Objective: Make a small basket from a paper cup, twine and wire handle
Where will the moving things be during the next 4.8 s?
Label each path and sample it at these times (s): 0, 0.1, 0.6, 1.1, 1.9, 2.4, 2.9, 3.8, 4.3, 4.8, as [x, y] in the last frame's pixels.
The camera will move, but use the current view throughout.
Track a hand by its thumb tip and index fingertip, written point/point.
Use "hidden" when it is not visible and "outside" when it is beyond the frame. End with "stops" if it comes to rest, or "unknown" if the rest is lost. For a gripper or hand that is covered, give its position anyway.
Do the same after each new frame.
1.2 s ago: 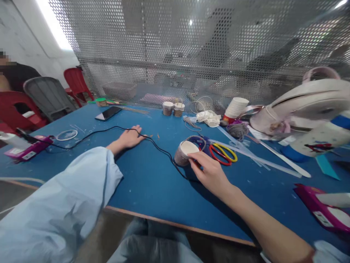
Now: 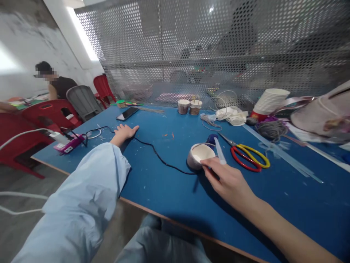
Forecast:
twine-wrapped paper cup basket with wire handle: [200, 156] [200, 158] [193, 161] [176, 140] stops
left hand: [132, 131]/[129, 128] [131, 131]/[128, 128] [165, 152]/[167, 146] [168, 177]/[171, 171] [203, 195]/[204, 197] [165, 186]/[171, 168] [123, 140]/[118, 134] [145, 127]/[141, 124] [135, 130]/[123, 131] [136, 121]/[128, 121]
right hand: [206, 168]/[199, 165] [206, 168]/[199, 164] [200, 173]/[193, 172] [176, 145]/[172, 144] [211, 154]/[215, 140] [216, 157]/[220, 145] [216, 157]/[219, 145] [217, 156]/[220, 145] [218, 158]/[222, 147] [218, 158]/[220, 148]

